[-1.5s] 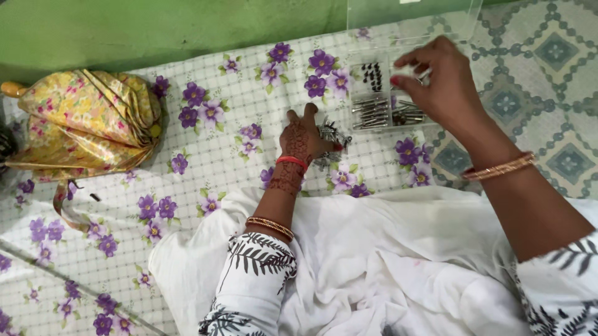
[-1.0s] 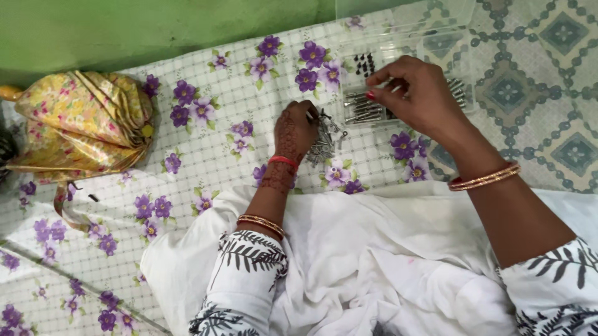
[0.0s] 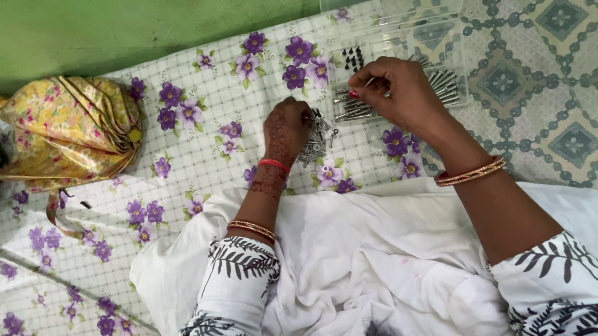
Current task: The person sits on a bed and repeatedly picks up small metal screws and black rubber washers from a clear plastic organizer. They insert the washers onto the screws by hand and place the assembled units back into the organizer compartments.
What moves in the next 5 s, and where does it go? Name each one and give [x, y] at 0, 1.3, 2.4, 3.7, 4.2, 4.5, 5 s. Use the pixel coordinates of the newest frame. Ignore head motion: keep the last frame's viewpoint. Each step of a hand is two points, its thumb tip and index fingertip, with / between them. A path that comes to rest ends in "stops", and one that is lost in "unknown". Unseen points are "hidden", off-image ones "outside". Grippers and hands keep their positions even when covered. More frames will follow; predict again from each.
left hand: [307, 119]/[307, 115] [331, 83]/[334, 71] [332, 79]/[331, 68] [312, 94]/[305, 84] [310, 99]/[303, 89] [316, 119]/[298, 98] [302, 109]/[304, 101]
right hand: [356, 94]/[354, 83] [347, 80]/[345, 70] [346, 77]/[342, 75] [359, 62]/[360, 56] [356, 62]/[355, 58] [347, 66]/[349, 60] [341, 120]/[338, 111]

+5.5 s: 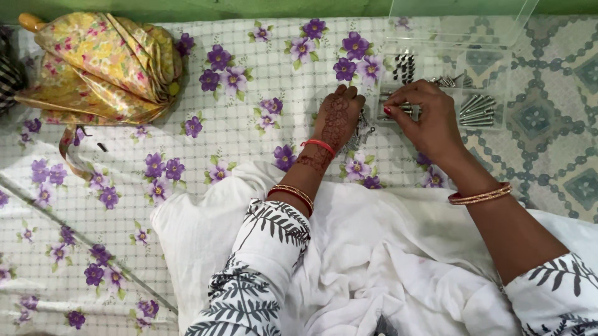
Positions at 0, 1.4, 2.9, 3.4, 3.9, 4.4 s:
small metal screw: hidden [402, 75] [406, 78] [406, 78] [419, 73] hidden
left hand: [347, 112]/[356, 107] [393, 80]/[396, 71] [398, 82]/[401, 76] [397, 84]/[400, 75] [401, 80]/[400, 62] [381, 72]/[379, 62]
right hand: [391, 112]/[389, 104] [412, 84]/[405, 78] [411, 82]/[413, 77] [410, 84]/[412, 79] [426, 75]/[427, 70] [414, 81]/[417, 74]

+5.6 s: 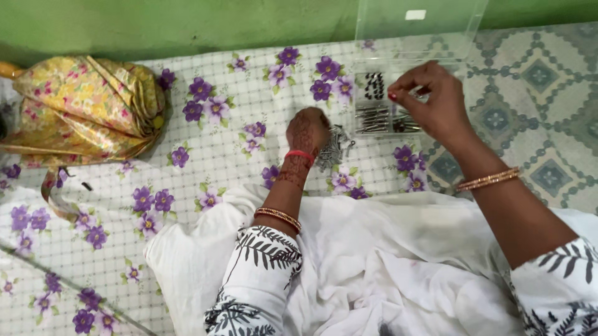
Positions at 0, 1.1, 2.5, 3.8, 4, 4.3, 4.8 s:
left hand: [326, 127]/[324, 125] [330, 131]/[336, 126] [365, 103]/[368, 94] [366, 102]/[369, 95] [366, 104]/[368, 93] [369, 104]/[368, 93] [369, 101]/[370, 88]
right hand: [394, 95]/[395, 90] [377, 113]/[375, 108] [381, 101]/[378, 96] [382, 103]/[381, 97] [381, 103]/[380, 96] [381, 103]/[377, 101] [382, 99]/[382, 94]

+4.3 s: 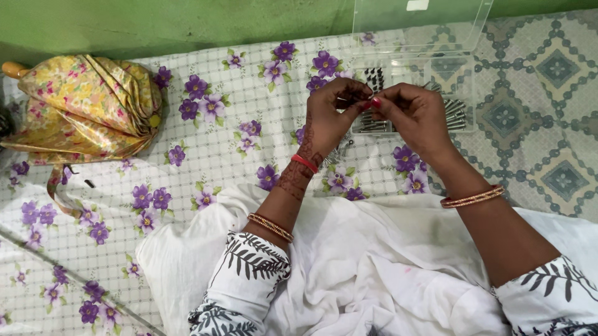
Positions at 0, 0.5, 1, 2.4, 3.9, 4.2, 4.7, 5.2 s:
left hand: [367, 103]/[366, 91] [367, 99]/[368, 86] [297, 59]/[338, 59] [332, 129]/[333, 128] [288, 60]/[370, 57] [286, 61]/[362, 46] [278, 62]/[356, 43] [361, 91]/[380, 87]
right hand: [380, 102]/[375, 100] [380, 98]/[380, 92] [377, 72]/[377, 67] [391, 126]/[391, 117] [355, 170]/[341, 160] [359, 162]/[351, 153] [354, 142]/[350, 137] [386, 104]/[388, 94]

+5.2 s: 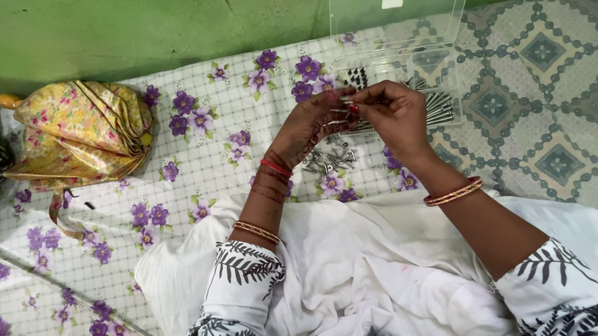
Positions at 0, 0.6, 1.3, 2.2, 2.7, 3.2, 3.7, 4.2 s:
left hand: [330, 98]/[352, 91] [334, 102]/[344, 97] [339, 104]/[342, 103] [327, 100]/[331, 94] [334, 102]/[338, 100] [341, 104]/[339, 100] [342, 104]/[343, 102] [299, 135]/[290, 128]
right hand: [357, 107]/[358, 98] [358, 104]/[354, 97] [358, 110]/[352, 100] [443, 77]/[434, 74] [372, 85]/[368, 80] [361, 105]/[357, 94] [364, 104]/[360, 97] [436, 79]/[438, 76]

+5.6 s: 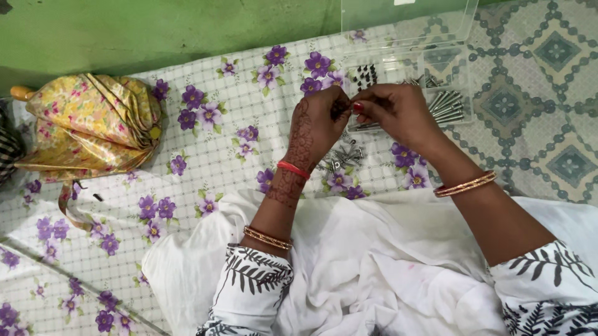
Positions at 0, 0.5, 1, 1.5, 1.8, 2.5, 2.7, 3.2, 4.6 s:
small metal screw: [350, 105] [357, 98] [364, 93] [389, 92] hidden hidden hidden hidden hidden
left hand: [350, 111]/[344, 104] [349, 101]/[351, 94] [357, 101]/[356, 93] [354, 100]/[350, 95] [333, 127]/[332, 129] [339, 151]/[337, 146] [326, 150]/[322, 143] [350, 123]/[355, 114] [354, 102]/[346, 95]
right hand: [360, 106]/[355, 102] [368, 103]/[363, 91] [374, 99]/[370, 88] [393, 98]/[394, 86] [408, 108]/[405, 99] [392, 94]/[392, 87] [392, 92]/[392, 86] [373, 101]/[369, 95] [375, 101]/[371, 93]

